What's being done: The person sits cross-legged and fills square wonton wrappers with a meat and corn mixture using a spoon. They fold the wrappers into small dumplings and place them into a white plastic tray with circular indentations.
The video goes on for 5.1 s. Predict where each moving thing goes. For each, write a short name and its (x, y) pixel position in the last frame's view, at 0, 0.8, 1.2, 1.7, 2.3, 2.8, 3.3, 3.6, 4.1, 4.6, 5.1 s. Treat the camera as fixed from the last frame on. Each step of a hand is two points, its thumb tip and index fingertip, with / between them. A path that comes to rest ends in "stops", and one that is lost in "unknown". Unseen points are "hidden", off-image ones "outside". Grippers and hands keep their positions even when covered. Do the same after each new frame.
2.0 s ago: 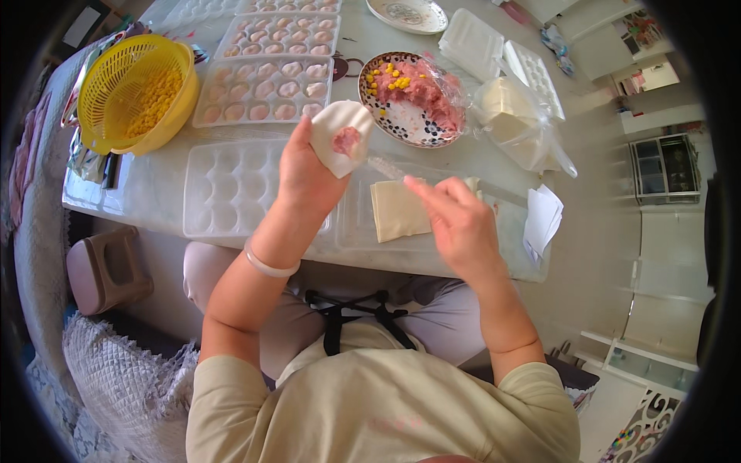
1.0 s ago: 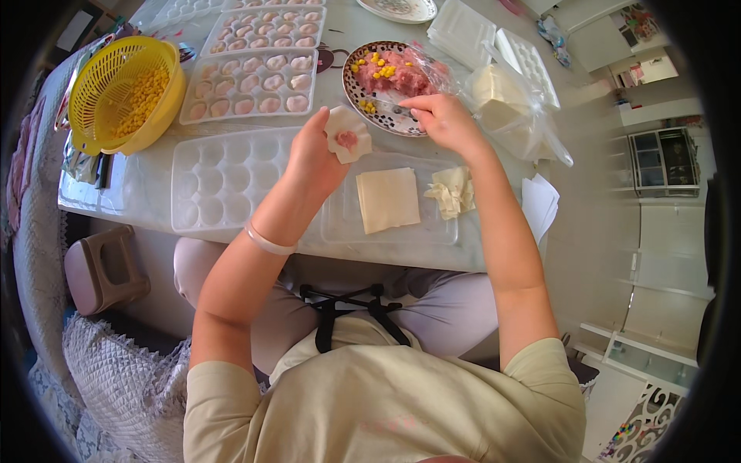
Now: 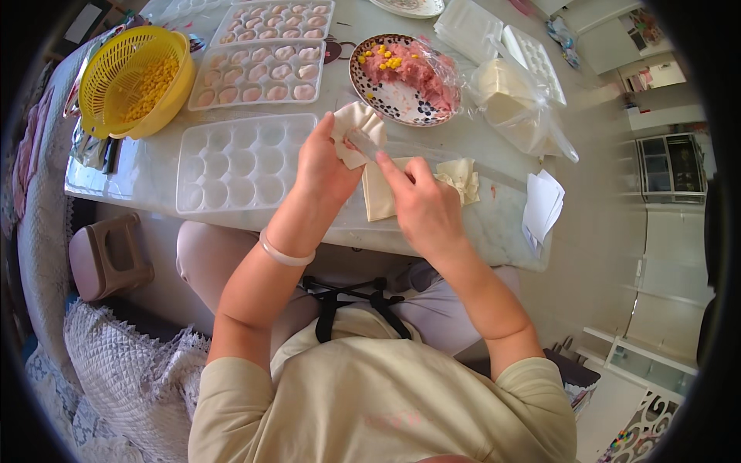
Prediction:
flat metal filling spatula: (370, 149) (435, 108) (433, 112) (376, 158) (387, 141) (390, 173) (392, 187) (387, 177) (386, 171) (396, 170) (402, 172)
wonton wrapper dumpling: (355, 132) (343, 132) (342, 135) (339, 132) (355, 144) (346, 148) (354, 149) (360, 148) (370, 144) (368, 147) (366, 149)
left hand: (328, 117)/(360, 109) (323, 114)/(350, 105) (324, 117)/(352, 107) (310, 120)/(342, 107) (321, 125)/(354, 112) (319, 131)/(347, 119) (330, 133)/(360, 123) (336, 136)/(364, 132) (342, 135)/(379, 129) (357, 146)/(363, 129) (359, 146)/(372, 128)
right hand: (404, 188)/(385, 158) (455, 123)/(447, 120) (453, 126)/(443, 115) (411, 187)/(397, 165) (417, 179)/(401, 152) (421, 198)/(409, 178) (420, 207)/(409, 187) (416, 200)/(403, 181) (411, 198)/(402, 178) (421, 196)/(412, 176) (431, 201)/(422, 181)

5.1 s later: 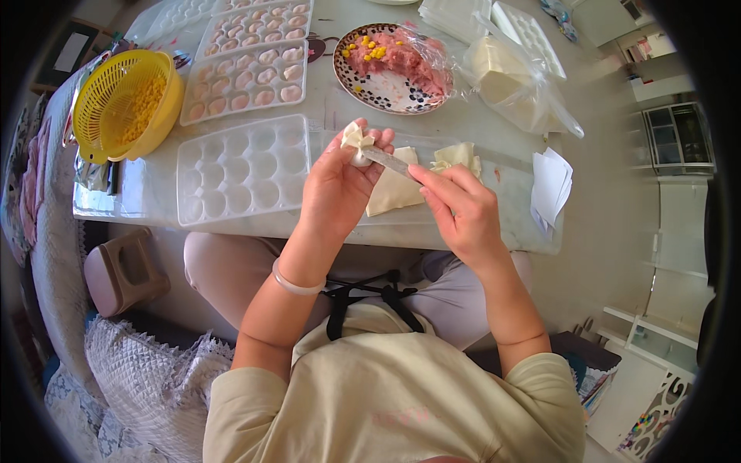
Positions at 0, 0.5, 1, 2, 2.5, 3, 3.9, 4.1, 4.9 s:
flat metal filling spatula: (395, 164) (399, 170) (397, 174) (403, 180) (406, 184) (374, 199) (367, 190) (382, 182) (404, 131)
wonton wrapper dumpling: (359, 144) (352, 158) (361, 167) (318, 158) (270, 165) stops
left hand: (349, 141)/(362, 122) (340, 149)/(370, 139) (356, 155)/(385, 156) (327, 166)/(328, 152) (269, 168)/(265, 157) (269, 173)/(268, 162) (363, 221)/(361, 213) (366, 217)/(364, 203) (366, 144)/(399, 149)
right hand: (429, 192)/(416, 171) (435, 197)/(422, 173) (437, 195)/(421, 174) (429, 192)/(420, 179) (435, 198)/(426, 190) (383, 205)/(388, 199) (380, 194)/(382, 189) (384, 190)/(387, 189) (424, 147)/(408, 132)

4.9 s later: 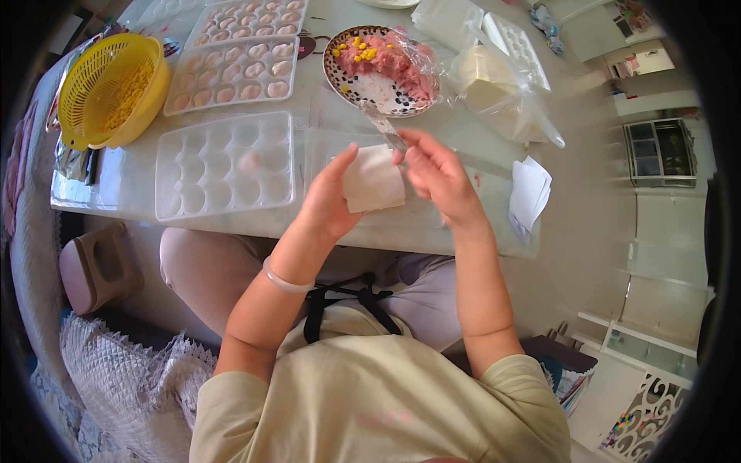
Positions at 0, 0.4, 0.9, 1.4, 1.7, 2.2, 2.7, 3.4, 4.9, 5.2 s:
flat metal filling spatula: (389, 132) (434, 97) (431, 99) (425, 91) (416, 99) (358, 159) (375, 73) (367, 67) (356, 107) (345, 113)
wonton wrapper dumpling: (373, 178) (341, 164) (336, 170) (333, 168) (336, 164) (337, 147) (330, 143) (329, 141) (326, 114) (320, 113)
left hand: (350, 144)/(383, 150) (313, 140)/(347, 133) (308, 146)/(344, 140) (301, 144)/(340, 134) (307, 139)/(342, 130) (302, 133)/(337, 118) (304, 129)/(335, 117) (302, 125)/(333, 114) (296, 105)/(322, 90) (289, 106)/(316, 82)
right hand: (409, 149)/(394, 133) (459, 119)/(445, 102) (460, 101)/(442, 97) (454, 103)/(438, 93) (445, 112)/(424, 102) (405, 200)/(374, 171) (401, 92)/(392, 78) (390, 80)/(381, 71) (388, 127)/(373, 109) (381, 137)/(368, 119)

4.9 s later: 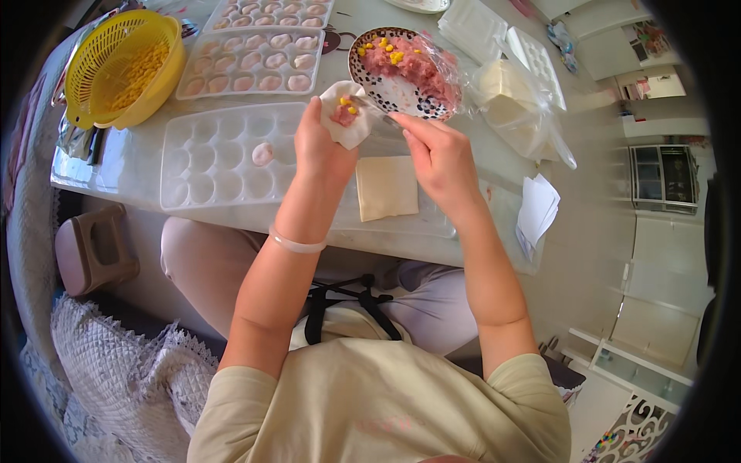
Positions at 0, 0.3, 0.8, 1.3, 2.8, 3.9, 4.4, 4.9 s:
flat metal filling spatula: (379, 110) (368, 115) (361, 118) (426, 109) (402, 154) (385, 184) (376, 172) (384, 165)
wonton wrapper dumpling: (346, 113) (342, 112) (346, 111) (334, 116) (330, 136) (345, 144) (352, 148) (363, 142)
left hand: (315, 101)/(343, 88) (308, 102)/(338, 79) (309, 101)/(338, 76) (308, 105)/(338, 89) (298, 116)/(332, 97) (320, 125)/(350, 113) (325, 129)/(355, 126) (334, 136)/(362, 125)
right hand: (409, 134)/(396, 114) (403, 144)/(391, 124) (389, 156)/(379, 130) (438, 131)/(431, 116) (425, 182)/(416, 160) (414, 210)/(404, 186) (408, 197)/(395, 175) (409, 193)/(401, 174)

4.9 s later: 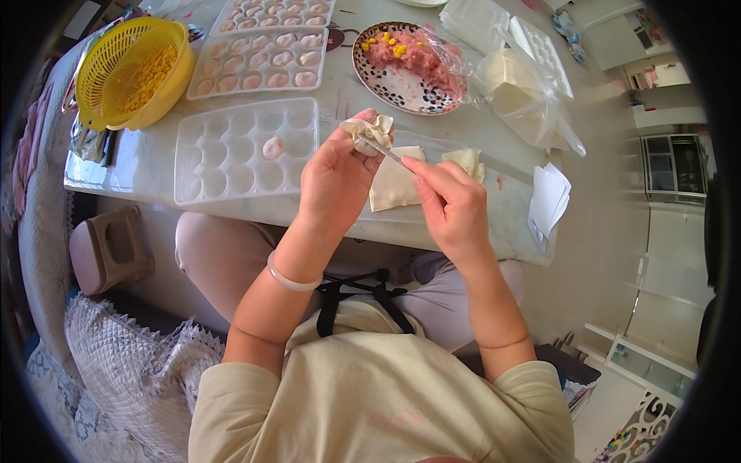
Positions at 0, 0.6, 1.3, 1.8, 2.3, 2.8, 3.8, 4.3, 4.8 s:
flat metal filling spatula: (390, 154) (396, 160) (405, 170) (395, 173) (406, 176) (401, 178) (398, 190) (409, 175) (371, 179)
wonton wrapper dumpling: (369, 133) (368, 138) (341, 150) (343, 166) (357, 168) (369, 172) (240, 148) stops
left hand: (341, 127)/(368, 116) (359, 143)/(378, 121) (340, 151)/(374, 132) (343, 161)/(385, 137) (368, 166)/(386, 154) (378, 190)/(387, 154) (242, 157)/(243, 131) (236, 150)/(235, 143) (271, 182)/(276, 168)
right hand: (417, 182)/(408, 163) (428, 191)/(419, 166) (439, 198)/(429, 175) (429, 203)/(418, 179) (441, 200)/(429, 177) (430, 201)/(419, 184) (424, 205)/(420, 198) (426, 194)/(423, 187) (384, 193)/(389, 191)

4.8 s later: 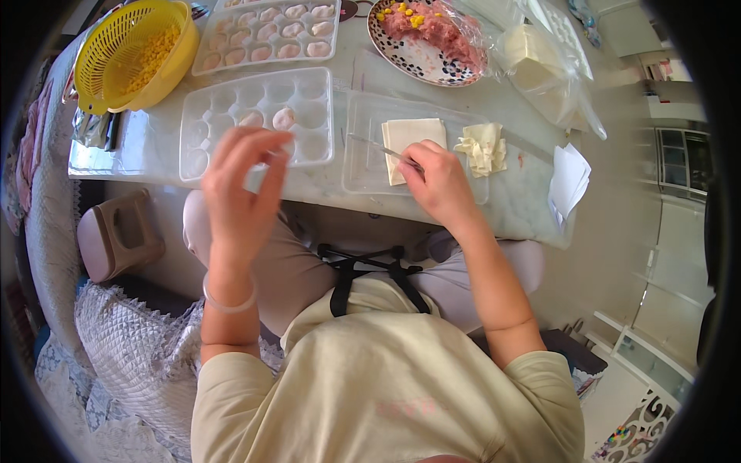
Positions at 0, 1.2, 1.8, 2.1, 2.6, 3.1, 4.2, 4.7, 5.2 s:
flat metal filling spatula: (388, 152) (434, 42) (420, 102) (415, 128) (419, 121) (445, 126) (442, 18) (434, 39) (420, 49)
wonton wrapper dumpling: (413, 139) (380, 129) (396, 106) (391, 103) (398, 115) (382, 107) (351, 75) (355, 77) (363, 80)
left hand: (282, 154)/(288, 138) (347, 98)/(395, 94) (363, 83)/(402, 76) (354, 81)/(396, 73) (365, 90)/(409, 84) (346, 86)/(391, 74) (331, 55)/(355, 47) (333, 54)/(360, 48) (345, 57)/(366, 56)
right hand: (402, 166)/(407, 165) (453, 60)/(445, 51) (455, 131)/(439, 108) (455, 166)/(437, 140) (455, 162)/(437, 130) (466, 165)/(458, 132) (462, 38)/(453, 27) (465, 55)/(451, 46) (447, 65)/(436, 54)

